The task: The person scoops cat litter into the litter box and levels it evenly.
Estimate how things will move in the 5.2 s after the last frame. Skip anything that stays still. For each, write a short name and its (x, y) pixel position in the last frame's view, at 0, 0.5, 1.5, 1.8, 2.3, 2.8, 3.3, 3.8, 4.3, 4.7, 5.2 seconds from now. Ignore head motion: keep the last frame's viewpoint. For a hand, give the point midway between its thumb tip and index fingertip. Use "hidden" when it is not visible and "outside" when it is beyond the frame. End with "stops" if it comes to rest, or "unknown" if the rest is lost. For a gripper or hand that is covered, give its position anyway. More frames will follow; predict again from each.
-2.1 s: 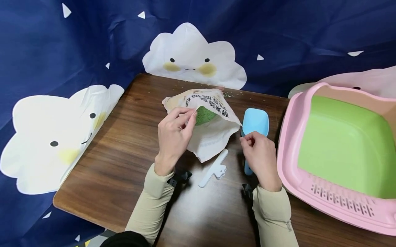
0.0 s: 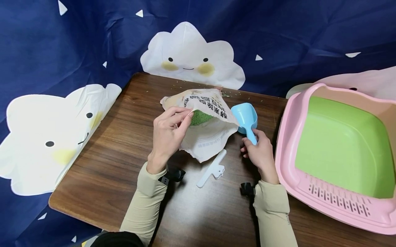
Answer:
blue plastic scoop: (246, 121) (250, 116) (255, 108) (250, 117) (235, 146) (218, 140) (216, 137) (216, 138) (213, 136) (211, 133) (209, 132)
left hand: (197, 113) (197, 114) (198, 114) (197, 113) (197, 113) (198, 113) (202, 115) (205, 118) stops
right hand: (252, 133) (256, 128) (268, 128) (273, 139) (265, 161) (235, 152) (228, 146) (227, 146) (223, 142) (219, 139) (217, 138)

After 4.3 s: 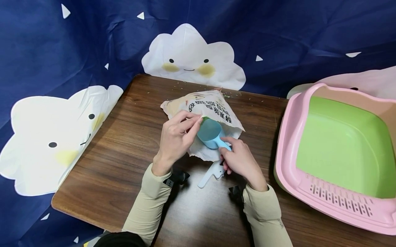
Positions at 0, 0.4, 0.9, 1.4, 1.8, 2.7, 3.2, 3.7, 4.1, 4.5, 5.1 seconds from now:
blue plastic scoop: (214, 137) (212, 134) (210, 132) (211, 132) (210, 131) (205, 125) (205, 124) (205, 126) (208, 127) (212, 126) (226, 121)
right hand: (223, 142) (220, 140) (218, 138) (223, 146) (221, 147) (213, 134) (215, 133) (217, 137) (223, 136) (229, 134) (241, 126)

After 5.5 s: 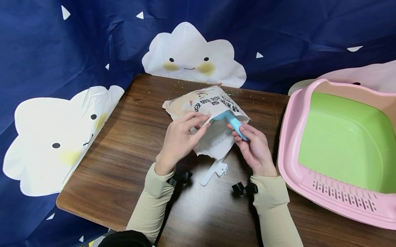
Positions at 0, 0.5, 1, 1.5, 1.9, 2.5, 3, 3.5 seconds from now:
blue plastic scoop: (227, 116) (224, 121) (228, 130) (237, 134) (249, 136) (288, 121) (349, 106) (361, 115)
right hand: (242, 124) (244, 129) (259, 141) (277, 146) (298, 148) (339, 143) (382, 146) (394, 148)

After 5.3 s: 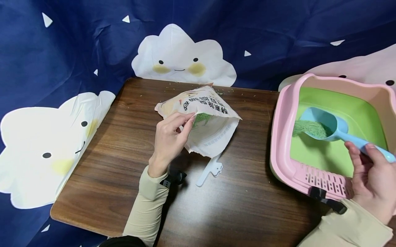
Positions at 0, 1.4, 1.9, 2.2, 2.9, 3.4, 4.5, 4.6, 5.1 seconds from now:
blue plastic scoop: (330, 129) hidden (346, 116) (308, 125) (245, 138) (222, 134) (213, 127) (211, 127) (207, 129)

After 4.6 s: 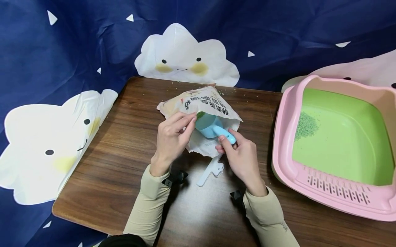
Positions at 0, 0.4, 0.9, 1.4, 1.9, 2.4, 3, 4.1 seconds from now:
blue plastic scoop: (213, 128) (209, 129) (208, 129) (209, 129) (209, 128) (206, 124) stops
right hand: (227, 132) (219, 137) (216, 137) (218, 139) (220, 140) (218, 139) (215, 140) (212, 135)

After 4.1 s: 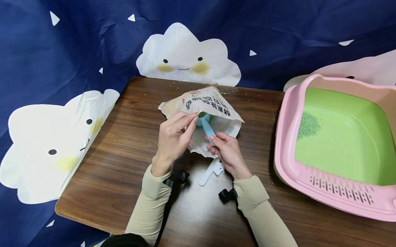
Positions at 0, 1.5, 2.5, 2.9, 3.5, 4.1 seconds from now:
blue plastic scoop: (205, 123) (208, 123) (216, 128) (218, 129) (226, 129) (234, 132)
right hand: (213, 135) (227, 135) (243, 140) (250, 141) (264, 141) (282, 144)

